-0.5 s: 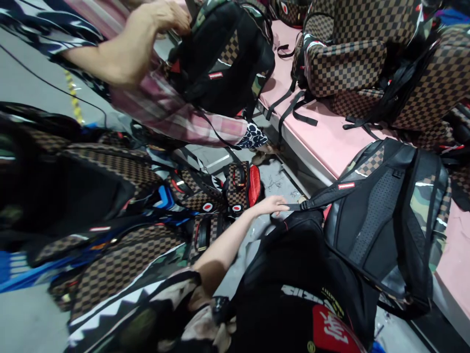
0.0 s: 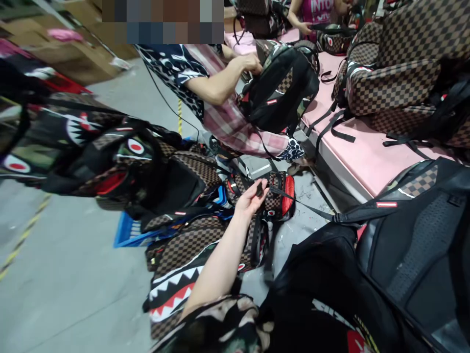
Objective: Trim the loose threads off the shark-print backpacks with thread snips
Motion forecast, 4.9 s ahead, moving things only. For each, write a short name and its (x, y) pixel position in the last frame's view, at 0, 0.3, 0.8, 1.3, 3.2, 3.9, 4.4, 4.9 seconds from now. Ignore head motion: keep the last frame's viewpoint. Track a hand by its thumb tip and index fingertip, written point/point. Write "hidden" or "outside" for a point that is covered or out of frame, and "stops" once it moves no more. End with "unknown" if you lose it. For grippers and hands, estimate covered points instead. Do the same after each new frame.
checkered shark-print backpack: (419, 255) (442, 254) (442, 240) (435, 236) hidden (411, 219) (415, 218) (426, 225)
red-handled thread snips: hidden hidden outside outside hidden hidden (464, 277) outside
left hand: (257, 188)/(261, 181) (269, 186)/(271, 178) (386, 247)/(401, 244) (382, 205)/(387, 197) unknown

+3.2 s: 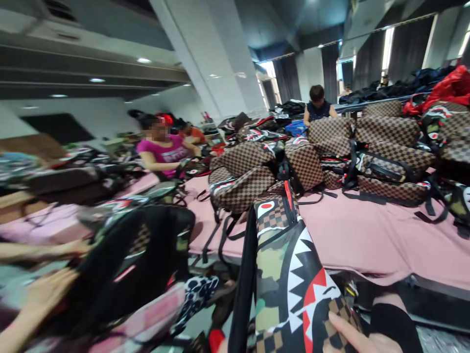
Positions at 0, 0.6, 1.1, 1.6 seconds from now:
red-handled thread snips: hidden hidden (334, 311) (290, 254)

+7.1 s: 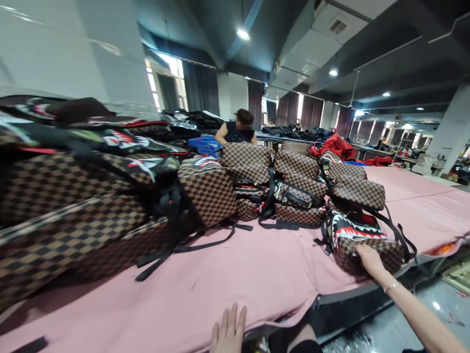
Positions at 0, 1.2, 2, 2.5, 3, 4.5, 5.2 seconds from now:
checkered shark-print backpack: (363, 243) outside outside outside outside outside (241, 332)
red-handled thread snips: hidden (314, 272) (315, 254) (304, 278) (301, 259) (314, 295) (333, 324)
left hand: (227, 344)/(244, 311) outside (195, 315)/(196, 313) (165, 321)/(155, 333) (225, 281)/(228, 276) (227, 298)/(224, 296) outside
right hand: (361, 251)/(355, 251) (317, 276)/(315, 280) (310, 261)/(314, 271) (295, 262)/(298, 276) (295, 260)/(294, 254) (314, 296)/(314, 294) (333, 314)/(333, 312)

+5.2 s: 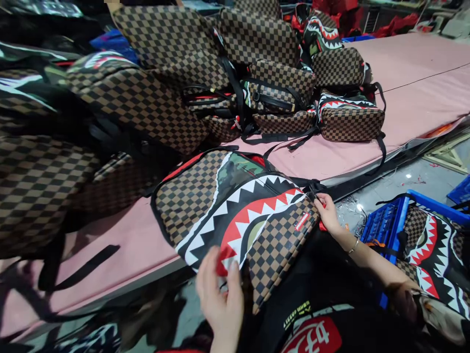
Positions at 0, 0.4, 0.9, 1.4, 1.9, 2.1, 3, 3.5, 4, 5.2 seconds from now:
checkered shark-print backpack: (239, 221) (234, 224) (232, 226) (231, 225) (231, 225) (232, 225) (230, 226) (225, 227) (224, 224) (220, 228)
red-handled thread snips: (317, 204) (336, 229) (324, 222) (334, 221) (334, 227) (330, 225) (316, 246) (307, 246) (327, 209) (303, 215)
left hand: (240, 264)/(222, 248) (307, 206)/(311, 205) (307, 207)/(307, 213) (290, 194)/(292, 187) (308, 213)/(311, 215) (309, 212)/(311, 214) (289, 232)/(295, 233) (288, 235)/(293, 237) (293, 258)/(301, 248) (285, 278)/(291, 272)
right hand: (317, 199)/(318, 197) (333, 230)/(332, 225) (321, 224)/(324, 223) (326, 220)/(329, 220) (328, 228)/(328, 225) (325, 228)/(324, 223) (319, 242)/(314, 254) (307, 239)/(305, 250) (326, 213)/(322, 207) (308, 216)/(300, 218)

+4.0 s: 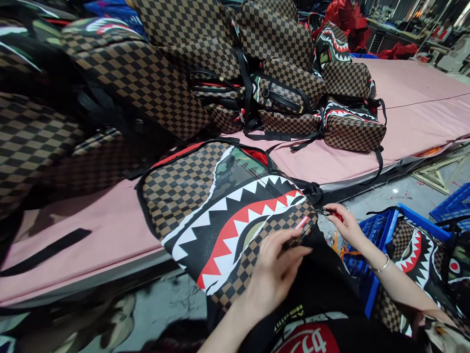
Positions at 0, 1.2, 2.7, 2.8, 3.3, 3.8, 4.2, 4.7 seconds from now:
checkered shark-print backpack: (228, 218) (223, 221) (222, 221) (222, 221) (222, 219) (222, 219) (219, 220) (219, 222)
red-handled thread snips: (328, 213) (306, 217) (313, 206) (312, 207) (314, 207) (306, 212) (303, 217) (302, 218)
left hand: (295, 259)/(305, 249) (286, 280)/(294, 274) (296, 214)/(300, 215) (296, 214)/(300, 217) (295, 214)/(299, 215) (292, 212)/(295, 215) (286, 214)/(288, 219) (264, 212)/(265, 211)
right hand: (327, 217)/(323, 210) (311, 218)/(302, 220) (316, 206)/(315, 207) (315, 207)/(313, 207) (318, 205)/(315, 206) (309, 212)/(308, 213) (304, 216)/(303, 218) (306, 216)/(303, 218)

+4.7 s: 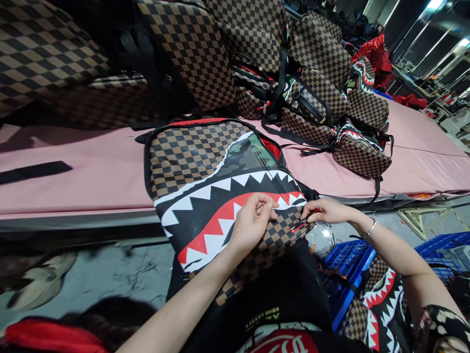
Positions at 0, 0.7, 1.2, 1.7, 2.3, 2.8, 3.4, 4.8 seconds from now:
checkered shark-print backpack: (228, 200) (230, 201) (236, 210) (244, 211) (264, 165) (249, 182) (240, 193) (234, 199)
red-handled thread snips: (303, 222) (302, 209) (297, 175) (300, 241) (260, 246) (253, 264) (267, 247) (228, 247)
left hand: (273, 204)/(272, 203) (268, 249)/(274, 244) unknown
right hand: (307, 220)/(303, 221) (304, 210)/(302, 209) (292, 176)/(293, 175) (306, 217)/(306, 225) (264, 221)/(240, 212) (261, 256)/(234, 256) (259, 255)/(257, 237) (233, 248)/(223, 247)

